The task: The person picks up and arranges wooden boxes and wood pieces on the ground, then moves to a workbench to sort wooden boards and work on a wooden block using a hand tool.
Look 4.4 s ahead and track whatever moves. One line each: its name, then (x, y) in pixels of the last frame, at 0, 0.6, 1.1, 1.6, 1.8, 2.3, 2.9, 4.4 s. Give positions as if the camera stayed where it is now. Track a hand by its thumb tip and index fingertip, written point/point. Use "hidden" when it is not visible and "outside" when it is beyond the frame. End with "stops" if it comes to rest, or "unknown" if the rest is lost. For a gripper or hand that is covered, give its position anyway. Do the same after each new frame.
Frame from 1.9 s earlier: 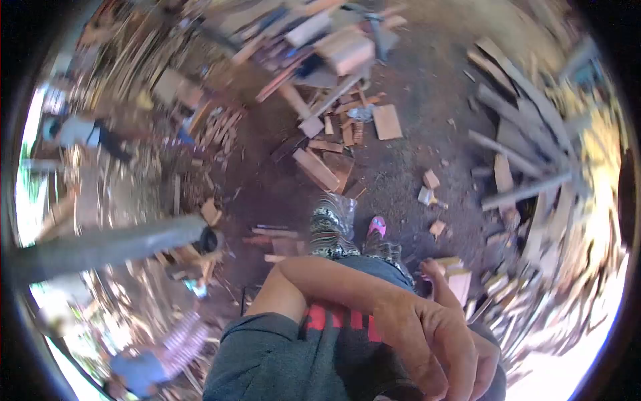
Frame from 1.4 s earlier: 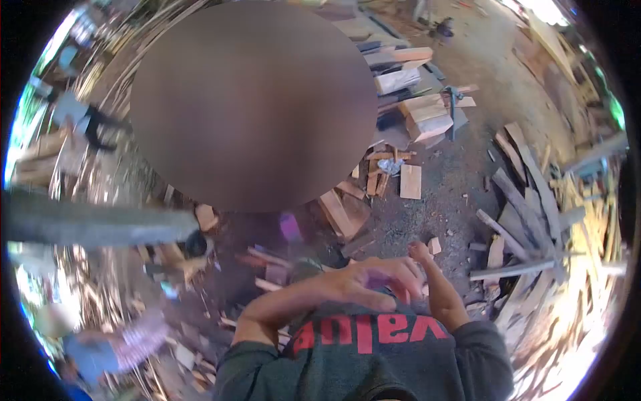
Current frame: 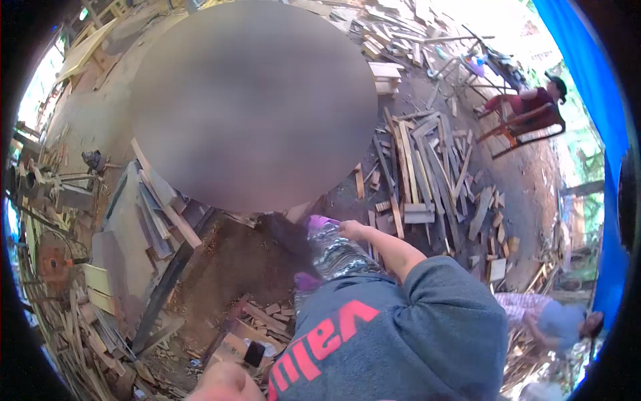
left hand: outside (396, 372)/(405, 346) (427, 357)/(442, 330) (325, 310)/(316, 296) (295, 317)/(288, 312) (281, 320)/(283, 318) (253, 317)/(254, 319) (176, 280)/(177, 274)
right hand: (340, 243)/(341, 241) (380, 265)/(381, 265) (393, 180)/(396, 180) (362, 234)/(366, 237) (360, 257)/(365, 258) (333, 253)/(335, 250) (330, 262)/(336, 265) (194, 189)/(195, 188)

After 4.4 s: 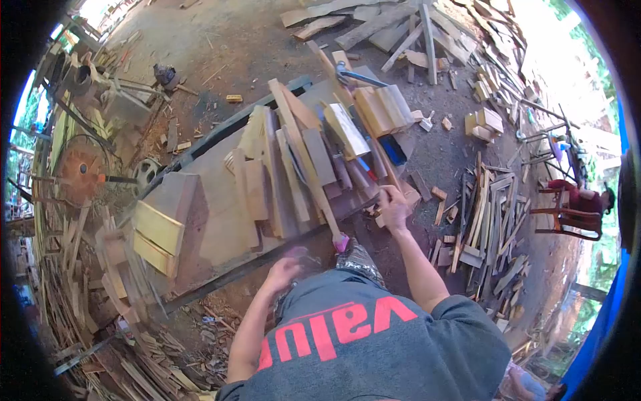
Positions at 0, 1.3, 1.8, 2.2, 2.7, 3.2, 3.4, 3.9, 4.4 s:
long metal file with dark handle: hidden hidden hidden hidden hidden (157, 216) (158, 205) (234, 195) (218, 204)
left hand: (296, 268)/(295, 261) (262, 264)/(261, 258) (274, 265)/(271, 257) (276, 265)/(271, 258) (198, 275)/(195, 270) (141, 274)/(140, 272) (143, 275)/(141, 273) (132, 275)/(129, 275) (111, 257)/(103, 260)
right hand: (383, 192)/(382, 190) (350, 174)/(356, 168) (345, 183)/(345, 170) (340, 167)/(345, 163) (279, 186)/(280, 175) (174, 237)/(181, 233) (177, 228)/(183, 223) (237, 221)/(246, 220) (219, 227)/(233, 225)

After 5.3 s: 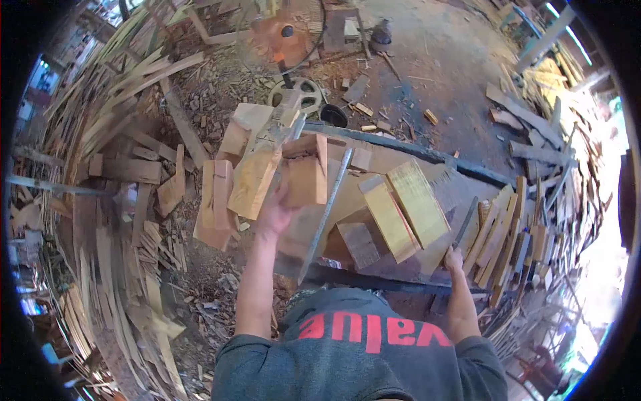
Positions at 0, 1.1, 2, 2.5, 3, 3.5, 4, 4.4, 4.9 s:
long metal file with dark handle: (464, 226) (463, 225) (465, 226) (463, 225) (464, 227) (467, 221) (466, 213) (474, 228) (484, 220)
small reddish wooden box: (306, 170) (293, 206) (223, 135) (232, 135) stops
large wood block with rough gray end: (263, 163) (263, 163) (263, 163) (263, 163) (266, 149) (301, 190) (417, 216) (489, 214) (490, 218)
left hand: (283, 185)/(291, 180) (284, 217)/(276, 199) (210, 144)/(205, 139) (221, 139)/(212, 135) (272, 172)/(246, 147) (303, 204)/(274, 176) (397, 233)/(376, 192) (456, 216)/(453, 176) (456, 209)/(446, 179)
right hand: (450, 245)/(454, 251) (450, 246)/(454, 251) (449, 244)/(454, 247) (450, 245)/(456, 250) (447, 245)/(448, 244) (452, 244)/(451, 244) (446, 230)/(442, 231) (458, 247)/(452, 247) (464, 243)/(456, 242)

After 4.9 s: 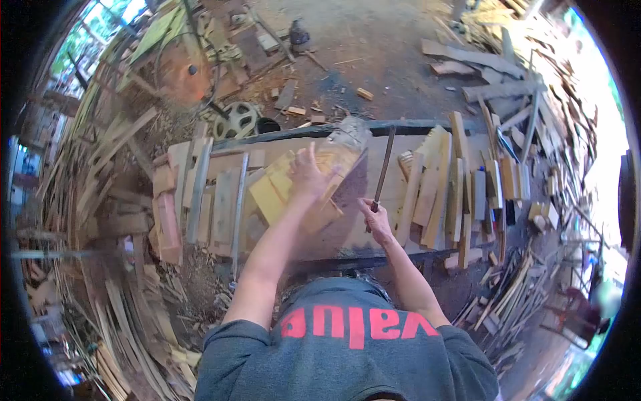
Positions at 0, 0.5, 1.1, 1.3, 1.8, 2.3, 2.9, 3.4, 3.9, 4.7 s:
long metal file with dark handle: (384, 172) (360, 154) (382, 142) (373, 143) (325, 168) (317, 187) (320, 188) (360, 187) (360, 190) (365, 196)
large wood block with rough gray end: (330, 165) (294, 185) (294, 185) (294, 185) (294, 185) (294, 185) (294, 185) (293, 198) (293, 203) (298, 215)
yellow two-part wooden box: (280, 195) (283, 202) (294, 192) (298, 190) (249, 202) (196, 197) (185, 206) (190, 202) stops
left hand: (333, 172)/(307, 147) (253, 189)/(256, 197) (264, 174)/(261, 185) (275, 171)/(268, 185) (230, 185)/(229, 186) (186, 179)/(184, 177) (201, 184)/(191, 180) (314, 209)/(282, 177) (308, 213)/(283, 184) (317, 228)/(316, 208)
right hand: (360, 203)/(359, 205) (341, 179)/(337, 187) (361, 172)/(357, 179) (358, 173)/(355, 182) (314, 205)/(320, 214) (298, 217)/(302, 225) (311, 221)/(311, 228) (370, 224)/(368, 226) (379, 226)/(378, 223) (380, 231)/(378, 234)

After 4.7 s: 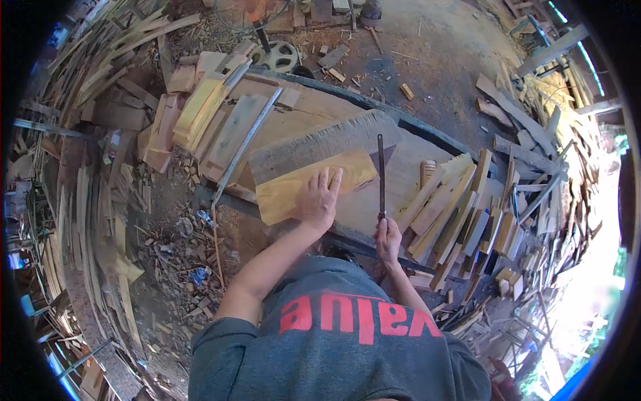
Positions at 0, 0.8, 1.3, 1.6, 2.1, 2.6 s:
long metal file with dark handle: (382, 181) (381, 181) (390, 185) (395, 187) (402, 190) (402, 190)
large wood block with rough gray end: (319, 168) (334, 153) (331, 153) (335, 146) (331, 151) (331, 151)
left hand: (329, 191)/(337, 170) (332, 147)/(332, 134) (326, 140)/(322, 125) (315, 163)/(305, 141) (359, 120)/(355, 115) (365, 246)/(365, 239)
right hand: (384, 221)/(379, 222) (384, 222)/(383, 220) (399, 220)/(403, 214) (399, 221)/(417, 209) (521, 223)/(522, 220) (488, 281)/(493, 274)

